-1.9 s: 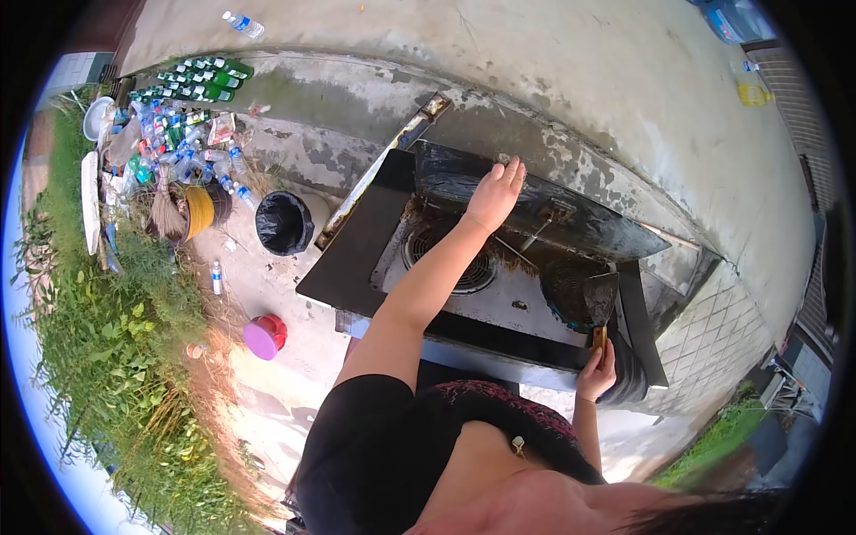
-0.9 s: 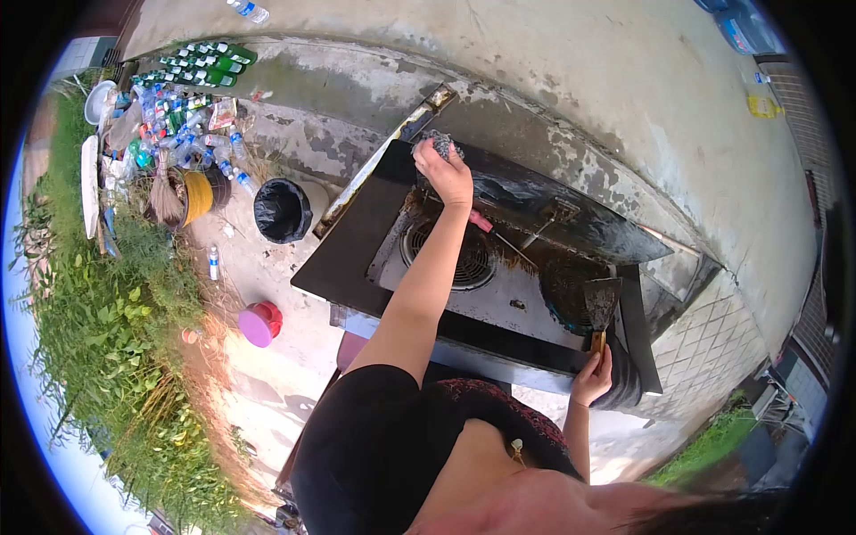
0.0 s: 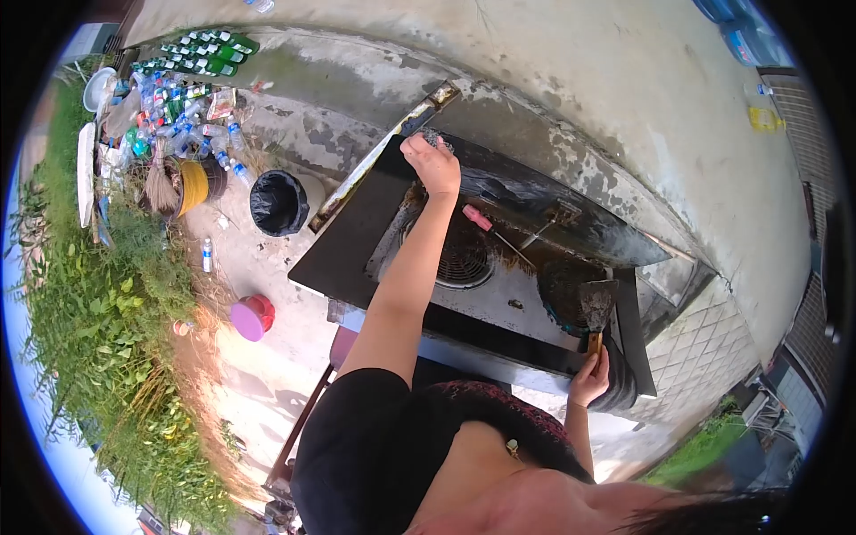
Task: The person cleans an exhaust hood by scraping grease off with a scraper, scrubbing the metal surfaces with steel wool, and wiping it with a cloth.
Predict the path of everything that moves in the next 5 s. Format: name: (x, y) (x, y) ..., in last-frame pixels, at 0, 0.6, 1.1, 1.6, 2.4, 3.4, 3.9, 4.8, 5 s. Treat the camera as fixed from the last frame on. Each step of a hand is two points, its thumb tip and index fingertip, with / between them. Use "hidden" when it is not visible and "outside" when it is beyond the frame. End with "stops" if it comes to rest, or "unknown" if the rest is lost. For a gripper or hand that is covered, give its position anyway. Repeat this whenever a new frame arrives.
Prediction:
steel wool scrubber: (431, 143) (494, 157) (460, 140) (451, 136) (513, 157) (415, 158) (423, 146) (442, 140) (431, 137)
left hand: (441, 142)/(424, 135) (507, 172)/(504, 156) (475, 153)/(470, 139) (468, 151)/(465, 138) (519, 176)/(521, 171) (427, 160)/(407, 154) (439, 155)/(429, 145) (452, 131)/(443, 134) (441, 128)/(434, 132)

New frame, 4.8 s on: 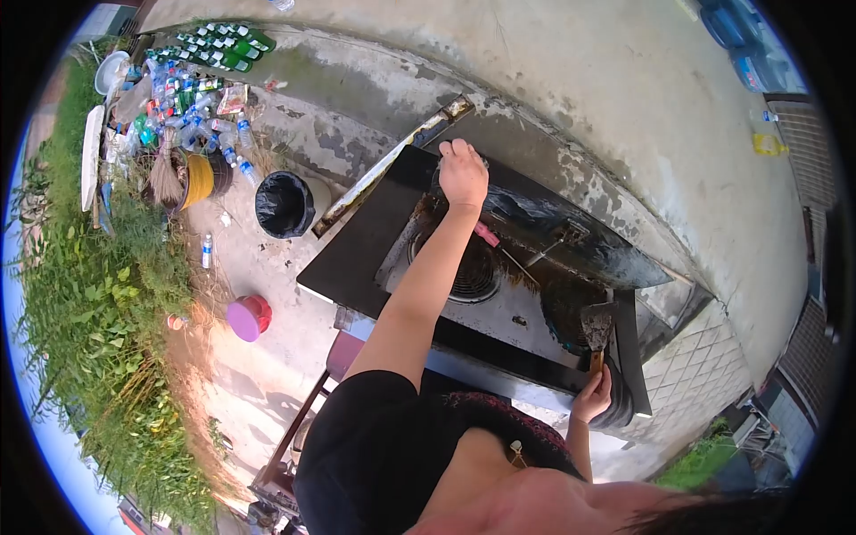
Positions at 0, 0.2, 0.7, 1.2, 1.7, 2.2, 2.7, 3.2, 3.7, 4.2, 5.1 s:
steel wool scrubber: (460, 155) (449, 151) (496, 172) (574, 211) (596, 238) (597, 240) (560, 216) (588, 239) (593, 246) (604, 250) (592, 239)
metal scraper with wooden handle: (597, 336) (596, 335) (598, 335) (602, 335) (610, 340) (606, 353) (612, 357) (622, 396) (616, 400) (627, 382) (622, 373)
left hand: (471, 147)/(462, 149) (460, 143)/(453, 146) (507, 169)/(496, 165) (580, 230)/(585, 214) (582, 242)/(602, 242) (583, 245)/(601, 246) (547, 218)/(565, 222) (582, 235)/(591, 242) (587, 244)/(596, 249) (595, 246)/(609, 252) (589, 237)/(600, 243)
right hand: (600, 372)/(605, 365) (600, 372)/(605, 365) (599, 373)/(604, 365) (603, 375)/(609, 366) (601, 383)/(612, 375) (591, 393)/(606, 389) (594, 394)/(608, 394) (596, 408)/(603, 407) (593, 406)/(599, 405) (598, 405)/(610, 409) (597, 402)/(609, 404)

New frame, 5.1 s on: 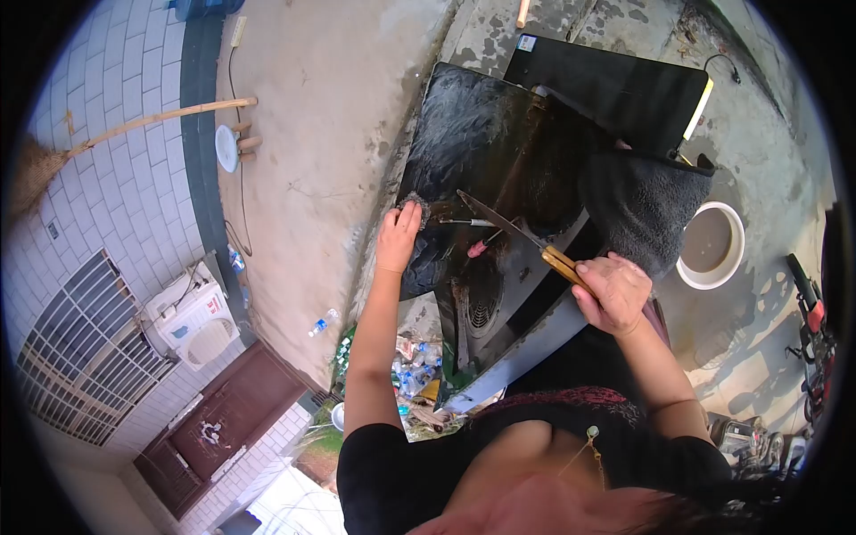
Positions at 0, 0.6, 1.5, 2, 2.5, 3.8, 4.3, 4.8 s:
steel wool scrubber: (413, 211) (432, 133) (454, 120) (474, 90) (459, 232) (725, 311) (701, 257) (702, 255)
metal scraper with wooden handle: (519, 234) (518, 233) (524, 239) (525, 239) (521, 223) (559, 272) (562, 266) (565, 260)
left hand: (412, 215)/(419, 195) (431, 152)/(443, 129) (445, 136)/(457, 116) (471, 106)/(479, 83) (454, 239)/(457, 224) (591, 326)/(582, 296) (518, 307)/(512, 290) (552, 297)/(545, 278)
right hand: (572, 280)/(580, 265) (572, 282)/(579, 265) (576, 282)/(588, 265) (576, 287)/(585, 270) (573, 278)/(585, 261) (732, 320)/(731, 297) (697, 254)/(703, 257) (700, 254)/(702, 259)

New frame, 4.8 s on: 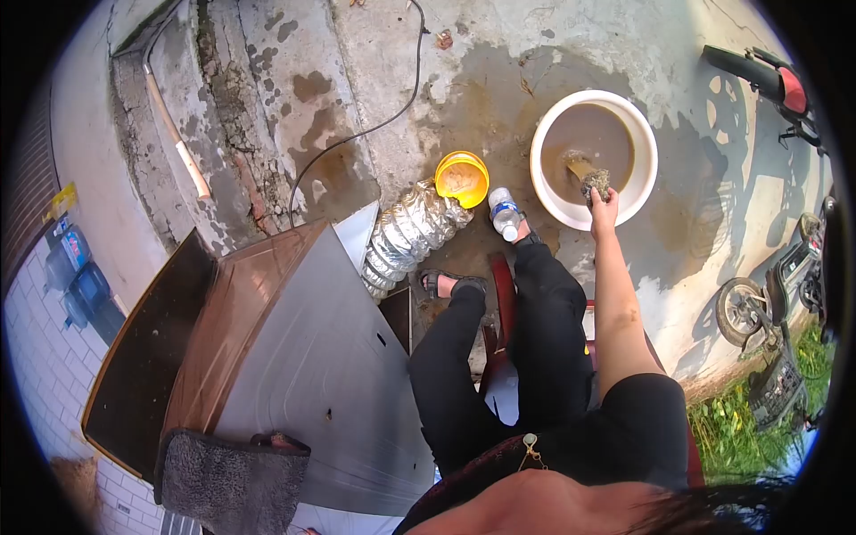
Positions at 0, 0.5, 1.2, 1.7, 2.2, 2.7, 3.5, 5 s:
steel wool scrubber: (597, 183) (721, 242) outside (216, 461) (197, 403) (219, 425) (190, 412) (196, 419)
metal scraper with wooden handle: (241, 519) (238, 516) (222, 524) outside (358, 534) stops
left hand: (301, 511)/(259, 520) outside/(255, 531) outside/(254, 533) outside outside (382, 530)/(369, 533) stops
right hand: (592, 187)/(602, 185) (730, 246)/(731, 221) outside (216, 473)/(200, 443) (208, 409)/(185, 399) (232, 429)/(209, 425) (207, 417)/(184, 415) (206, 422)/(184, 417)

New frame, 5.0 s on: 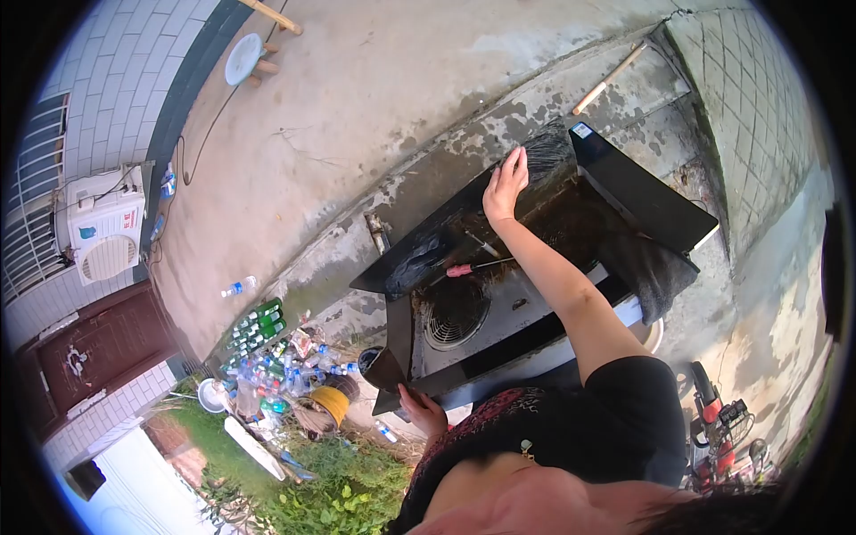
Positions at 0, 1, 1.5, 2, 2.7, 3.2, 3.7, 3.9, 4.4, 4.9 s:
steel wool scrubber: (514, 160) (530, 138) (456, 197) (495, 207) (504, 196) (519, 170) (567, 150) (548, 142) (542, 138) (516, 149)
right hand: (498, 168)/(518, 147) (519, 147)/(517, 133) (458, 213)/(438, 194) (482, 205)/(501, 193) (504, 195)/(506, 202) (503, 179)/(525, 161) (548, 149)/(573, 144) (527, 153)/(550, 134) (522, 152)/(543, 127) (506, 161)/(506, 144)

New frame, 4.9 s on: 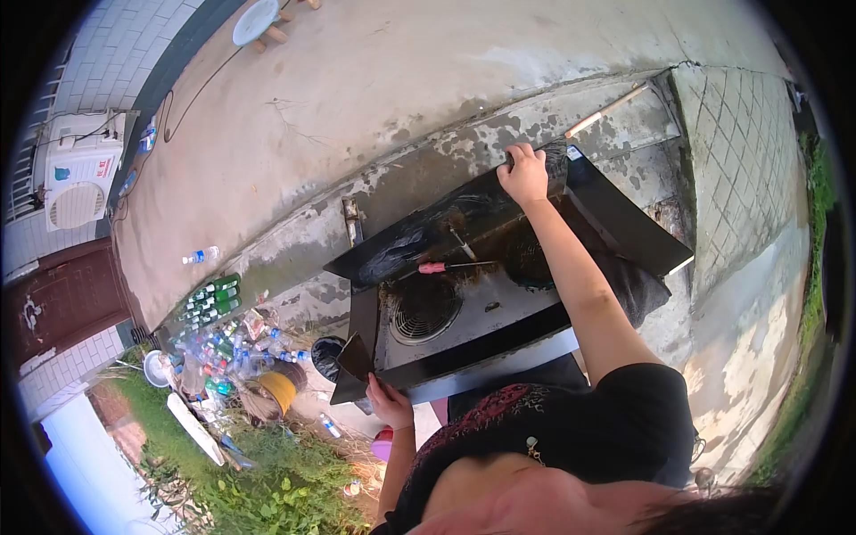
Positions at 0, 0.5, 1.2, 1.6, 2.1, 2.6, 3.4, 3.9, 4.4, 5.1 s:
steel wool scrubber: (518, 156) (458, 183) (443, 204) (466, 207) (462, 210) (482, 203) (472, 223) (472, 241) (466, 229) (455, 224)
metal scraper with wooden handle: (360, 362) (349, 372) (304, 394) (302, 392) (303, 390) (300, 389) (304, 380) stops
left hand: (386, 383)/(369, 372) (379, 387)/(354, 385) (330, 392)/(319, 398) (330, 392)/(317, 398) (331, 390)/(322, 395) (329, 388)/(317, 397) (333, 384)/(320, 390) stops
right hand: (506, 166)/(509, 150) (454, 196)/(447, 171) (450, 212)/(424, 200) (470, 216)/(455, 209) (461, 215)/(450, 204) (483, 212)/(474, 199) (465, 226)/(468, 219) (460, 226)/(466, 225) (455, 230)/(462, 227) (456, 216)/(457, 219)

